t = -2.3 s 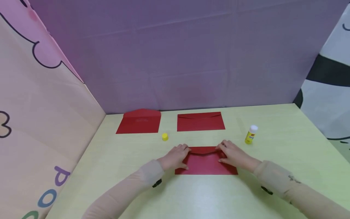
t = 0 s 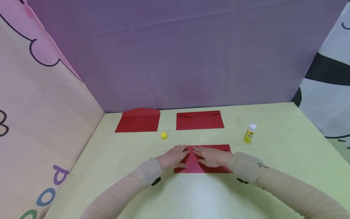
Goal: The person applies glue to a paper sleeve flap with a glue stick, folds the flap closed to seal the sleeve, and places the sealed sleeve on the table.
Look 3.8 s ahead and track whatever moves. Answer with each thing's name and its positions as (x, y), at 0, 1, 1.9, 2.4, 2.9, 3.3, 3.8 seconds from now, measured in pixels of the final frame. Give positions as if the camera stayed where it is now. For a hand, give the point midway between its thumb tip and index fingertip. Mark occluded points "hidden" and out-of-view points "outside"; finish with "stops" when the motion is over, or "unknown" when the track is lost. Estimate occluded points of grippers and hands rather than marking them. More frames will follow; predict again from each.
left hand: (190, 160) (190, 159) (190, 159) (186, 149) (177, 149) stops
right hand: (196, 158) (211, 157) (217, 158) (219, 151) (235, 149) stops

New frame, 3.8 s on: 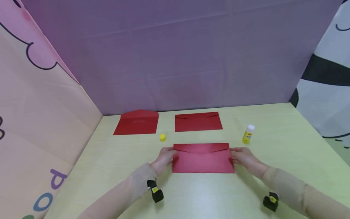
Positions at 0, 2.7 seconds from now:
red paper envelope: (202, 158) (199, 128)
left hand: (178, 151) (177, 127)

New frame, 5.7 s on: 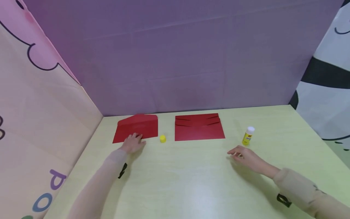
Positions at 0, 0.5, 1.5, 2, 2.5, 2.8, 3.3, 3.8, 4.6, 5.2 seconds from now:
red paper envelope: (136, 129) (135, 135) (135, 141) (135, 142) (135, 143) (133, 142) (132, 135) (142, 131) (181, 139) (198, 155)
left hand: (144, 139) (148, 144) (130, 137) (118, 137) (116, 141) (113, 141) (112, 132) (120, 127) (162, 128) (180, 138)

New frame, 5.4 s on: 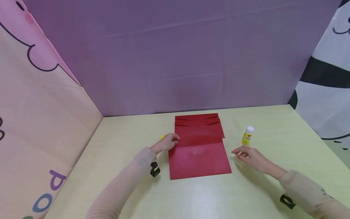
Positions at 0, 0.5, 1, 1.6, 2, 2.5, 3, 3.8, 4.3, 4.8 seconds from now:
left hand: (181, 140) (182, 144) (184, 145) (183, 159) (183, 165) (184, 162) (184, 160) unknown
right hand: (235, 155) (235, 156) (233, 156) (221, 157) (217, 159) (215, 158) (215, 158) (241, 144) (254, 140) (251, 137)

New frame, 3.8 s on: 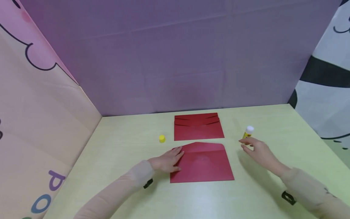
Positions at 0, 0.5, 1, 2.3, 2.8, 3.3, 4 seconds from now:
yellow and white glue stick: (248, 134) (248, 134) (247, 136) (240, 134) (226, 140) (211, 144) (196, 152)
right hand: (241, 144) (253, 140) (251, 137) (241, 133) (226, 140) (211, 141) (195, 151)

